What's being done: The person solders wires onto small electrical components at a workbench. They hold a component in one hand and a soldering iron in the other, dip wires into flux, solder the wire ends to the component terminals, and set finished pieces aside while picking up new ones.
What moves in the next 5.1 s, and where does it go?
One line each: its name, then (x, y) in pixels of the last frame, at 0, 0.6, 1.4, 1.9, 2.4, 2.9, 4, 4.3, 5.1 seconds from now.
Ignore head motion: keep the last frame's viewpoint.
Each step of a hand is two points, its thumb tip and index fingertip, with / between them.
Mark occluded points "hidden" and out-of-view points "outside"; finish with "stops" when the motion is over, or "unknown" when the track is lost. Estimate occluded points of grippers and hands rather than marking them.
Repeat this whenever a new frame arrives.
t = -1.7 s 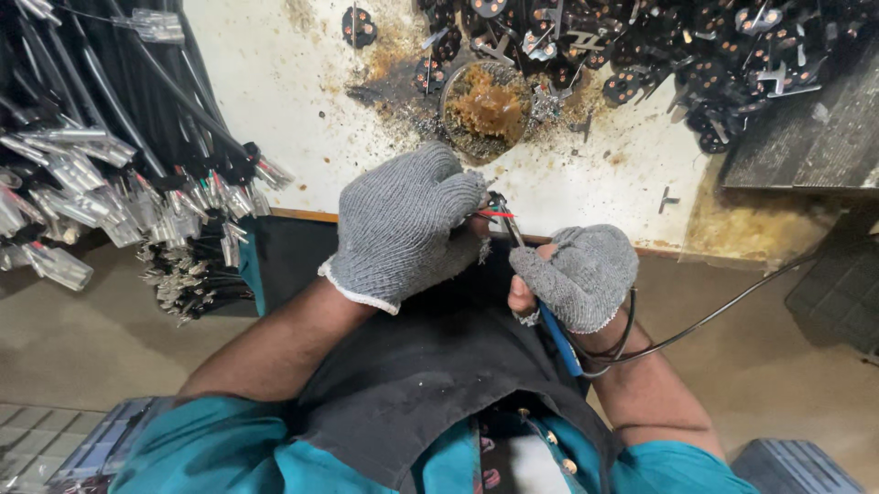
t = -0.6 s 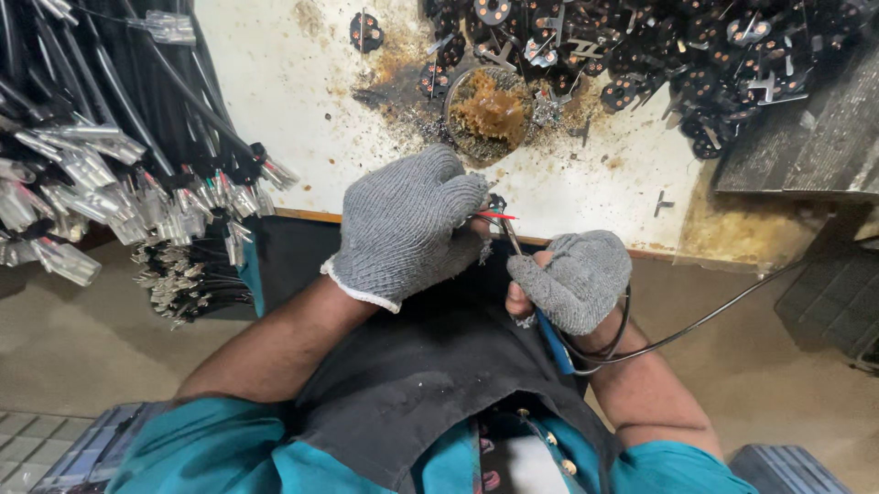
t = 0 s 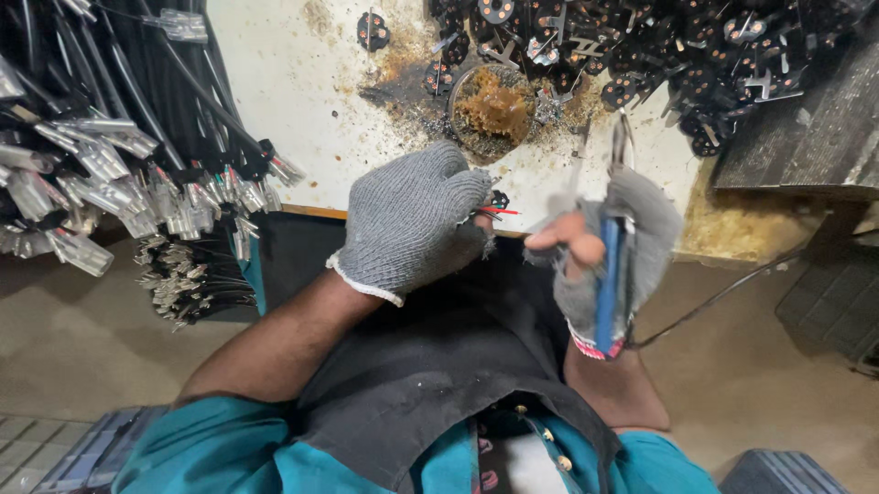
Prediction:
blue-handled soldering iron: (613, 233) (580, 207) (593, 234) (586, 236) (589, 237) (580, 270) (586, 216) (583, 214) (572, 255)
black cable with red and green wires: (483, 211) (478, 206) (472, 226) (467, 227) (472, 238) (465, 244) (414, 112) (410, 109) (443, 257)
round black terminal component: (497, 202) (494, 197) (504, 195) (498, 199) (506, 202) (501, 202) (431, 39) (426, 33) (490, 227)
left hand: (483, 221)/(479, 194) (480, 236)/(478, 192) (475, 241)/(474, 221) (473, 242)/(478, 208) (487, 257)/(479, 234) (483, 260)/(469, 248) (446, 118)/(428, 112) (446, 115)/(425, 111) (468, 291)/(455, 274)
right hand: (573, 242)/(617, 175) (521, 204)/(570, 174) (505, 229)/(528, 218) (504, 243)/(553, 217) (507, 247)/(530, 229) (493, 259)/(505, 251) (515, 184)/(531, 181) (514, 184)/(524, 182) (478, 234)/(502, 213)

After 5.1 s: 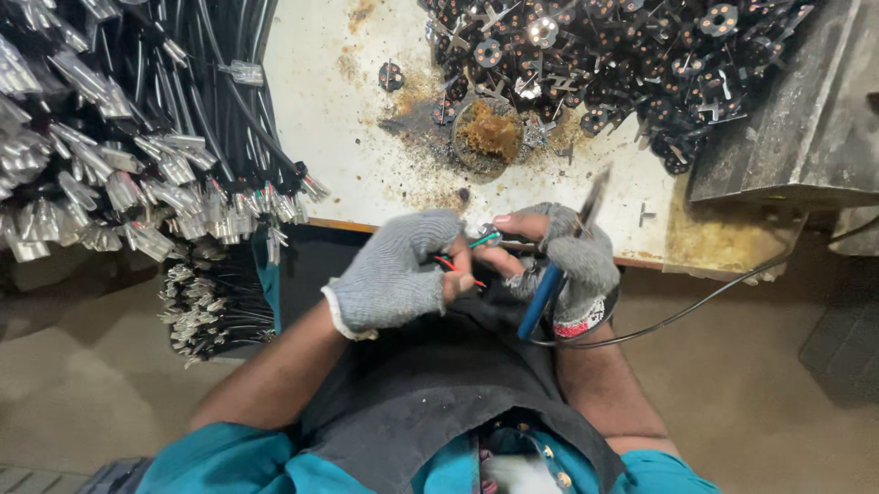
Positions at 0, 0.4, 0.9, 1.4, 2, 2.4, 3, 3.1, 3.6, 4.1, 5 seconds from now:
blue-handled soldering iron: (563, 258) (536, 238) (537, 231) (534, 234) (540, 259) (538, 284) (520, 300) (519, 297) (535, 293) (524, 300) (637, 226)
black cable with red and green wires: (448, 261) (472, 236) (453, 216) (465, 214) (467, 206) stops
round black terminal component: (489, 235) (488, 231) (477, 205) stops
left hand: (471, 290)/(459, 277) (462, 275)/(452, 256) (465, 230)/(453, 215) (469, 233)/(457, 222) (467, 215)/(460, 208) (470, 224)/(458, 212) (473, 224)/(460, 207) (472, 222)/(458, 210) (475, 213)/(461, 205) (471, 218)/(461, 207) (468, 218)/(461, 211)
right hand: (479, 243)/(499, 222) (493, 237)/(489, 217) (477, 231)/(499, 202) (483, 235)/(489, 207) (498, 274)/(515, 227) (510, 271)/(517, 255) (497, 294)/(511, 304) (498, 292)/(508, 298) (506, 278)/(511, 262) (503, 288)/(516, 298) (590, 253)/(638, 187)

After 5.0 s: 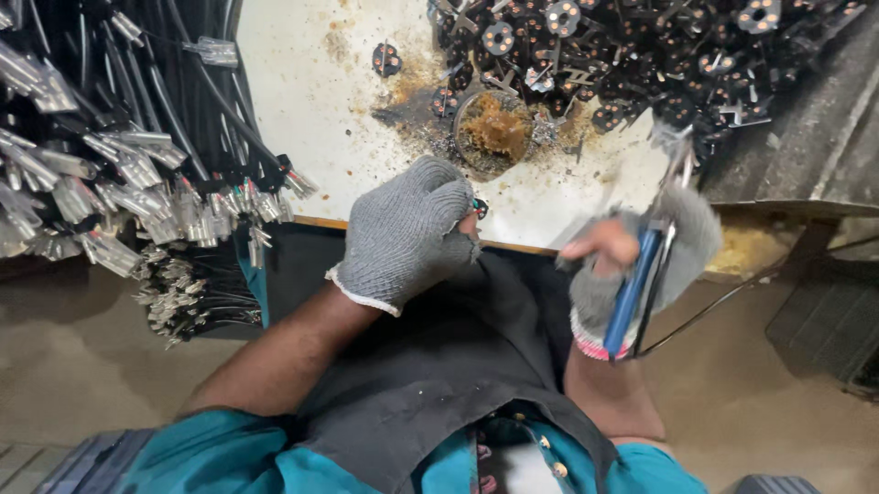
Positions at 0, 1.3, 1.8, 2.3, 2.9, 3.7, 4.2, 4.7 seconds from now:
blue-handled soldering iron: (651, 240) (606, 223) (567, 192) (541, 211) (536, 237) (558, 246) (601, 242) (552, 235)
black cable with red and green wires: (471, 207) (470, 212) (466, 214) (471, 210) (470, 210) (479, 220) (450, 244) hidden
round black terminal component: (479, 209) (478, 209) (473, 211) (476, 210) (477, 206) (495, 220) (518, 201) hidden
round black terminal component: hidden (544, 194) (518, 177) (511, 181) (502, 186) hidden hidden (513, 197)
left hand: (468, 217)/(460, 210) (470, 220)/(463, 207) (466, 218)/(461, 205) (463, 217)/(461, 206) (469, 216)/(458, 204) (468, 230)/(465, 216) (417, 261)/(418, 237) (617, 84)/(616, 42)
right hand: (600, 268)/(652, 195) (544, 197)/(588, 193) (524, 178)/(542, 167) (512, 206)/(520, 190) (500, 211)/(494, 207) (480, 236)/(496, 202) (500, 241)/(540, 193) (533, 213)/(537, 217)

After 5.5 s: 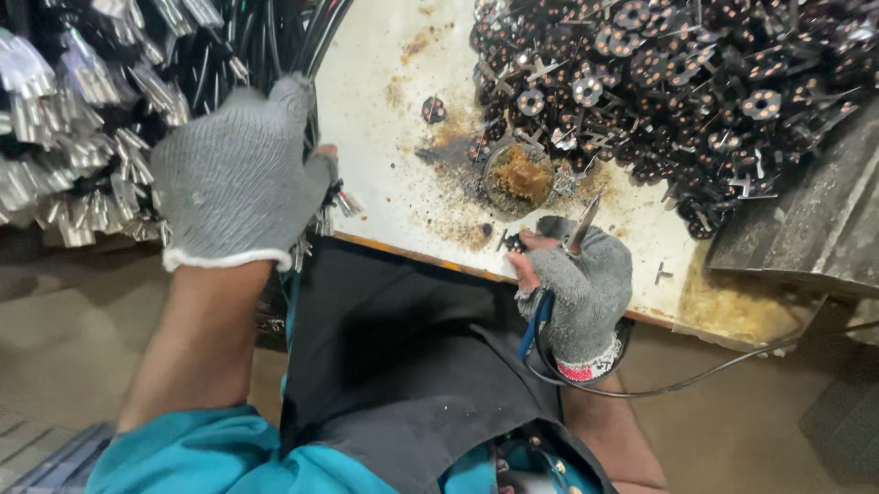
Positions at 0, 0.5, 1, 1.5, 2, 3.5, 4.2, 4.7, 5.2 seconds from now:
blue-handled soldering iron: (556, 279) (553, 279) (657, 361) (579, 355) (593, 353) (587, 293) (582, 296) (584, 274) (570, 274)
black cable with red and green wires: (310, 75) (326, 161) (473, 316) (489, 325) (482, 323) (486, 274) (482, 283) (462, 179) (461, 180)
left hand: (328, 154)/(294, 123) (325, 217)/(313, 203) (404, 336)/(410, 321) (496, 343)/(491, 307) (490, 333)/(486, 311) (491, 287)/(482, 272) (491, 293)/(480, 276) (484, 192)/(469, 175) (488, 188)/(473, 172)
right hand: (511, 252)/(529, 250) (510, 252)/(527, 247) (568, 340)/(572, 315) (511, 329)/(505, 316) (514, 327)/(530, 328) (513, 282)/(569, 267) (514, 292)/(550, 277) (530, 248)/(542, 250) (520, 265)/(533, 242)

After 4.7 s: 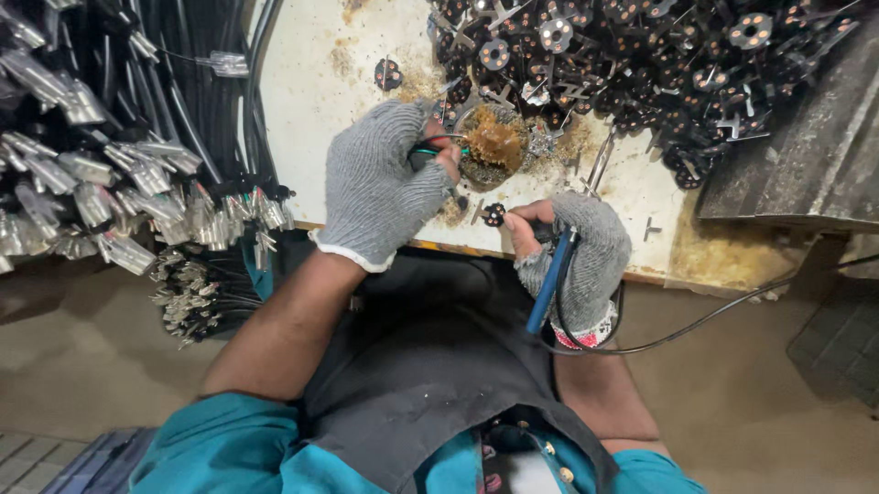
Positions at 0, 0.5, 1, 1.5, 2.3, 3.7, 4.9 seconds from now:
blue-handled soldering iron: (569, 236) (554, 238) (585, 273) (550, 290) (542, 303) (538, 312) (565, 256)
black cable with red and green wires: (429, 147) (428, 148) (462, 228) (474, 241) (478, 239) (480, 239) (480, 229)
left hand: (455, 158)/(436, 141) (458, 154)/(439, 137) (467, 236)/(464, 231) (474, 243)/(464, 237) (475, 246)/(463, 234) (477, 251)/(461, 236) (476, 238)/(470, 224)
right hand: (510, 215)/(523, 215) (502, 234)/(512, 207) (530, 296)/(532, 247) (515, 290)/(534, 262) (515, 290)/(515, 271) (514, 300)/(513, 284) (521, 251)/(554, 214)

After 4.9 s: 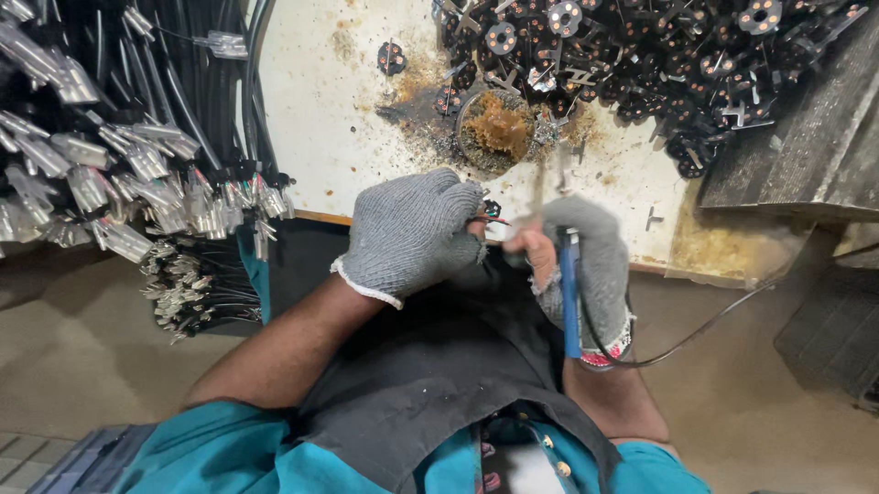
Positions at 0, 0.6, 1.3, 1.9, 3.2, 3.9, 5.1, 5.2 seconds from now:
blue-handled soldering iron: (567, 244) (571, 223) (592, 254) (591, 258) (579, 264) (578, 272) (586, 238) (584, 237)
round black terminal component: (490, 210) (488, 209) (492, 209) (496, 208) (491, 230) (492, 218) (445, 86) (444, 86)
black cable with red and green wires: (482, 218) (481, 221) (502, 248) (473, 249) (469, 260) (473, 259) (421, 133) (420, 134)
left hand: (478, 227)/(471, 213) (478, 232)/(467, 217) (492, 256)/(489, 247) (492, 262)/(482, 253) (487, 279)/(484, 265) (484, 281)/(478, 268) (450, 142)/(432, 140) (450, 142)/(430, 142)
right hand: (524, 240)/(557, 203) (493, 227)/(525, 205) (512, 247)/(532, 235) (511, 259)/(526, 252) (502, 278)/(518, 260) (499, 267)/(510, 261) (526, 204)/(533, 200) (525, 204)/(532, 200)

